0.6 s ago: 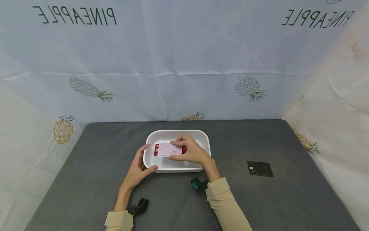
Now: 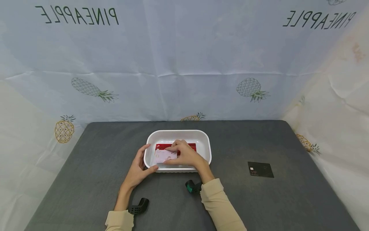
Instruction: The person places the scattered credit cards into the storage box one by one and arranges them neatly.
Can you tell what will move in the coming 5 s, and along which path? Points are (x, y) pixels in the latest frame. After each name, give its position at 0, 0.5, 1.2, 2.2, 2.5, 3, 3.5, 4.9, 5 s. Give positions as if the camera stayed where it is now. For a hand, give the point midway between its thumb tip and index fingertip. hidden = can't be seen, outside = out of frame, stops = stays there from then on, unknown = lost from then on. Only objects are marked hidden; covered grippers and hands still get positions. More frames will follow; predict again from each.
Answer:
right hand: (164, 158) (163, 163) (164, 163) (164, 163) (164, 164) (164, 164) (162, 161) (188, 148) (193, 148)

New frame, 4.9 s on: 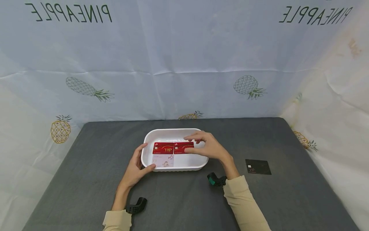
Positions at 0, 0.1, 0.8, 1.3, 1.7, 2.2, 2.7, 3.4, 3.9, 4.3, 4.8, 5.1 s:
black credit card: (258, 167) (258, 167) (258, 167) (258, 167) (258, 167) (258, 166) (258, 166) (259, 167) (253, 161) (240, 151) (214, 141) (199, 143)
right hand: (185, 146) (190, 146) (224, 151) (245, 161) (258, 167) (258, 169) (259, 169) (259, 169) (252, 163) (239, 154) (212, 145) (196, 145)

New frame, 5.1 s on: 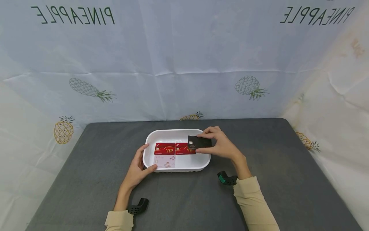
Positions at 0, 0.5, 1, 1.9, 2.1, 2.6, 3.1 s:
black credit card: (200, 143) (187, 148) (185, 151) (186, 157) (186, 158) (186, 158) (187, 161)
right hand: (197, 146) (184, 150) (181, 153) (182, 161) (182, 161) (182, 163) (179, 153)

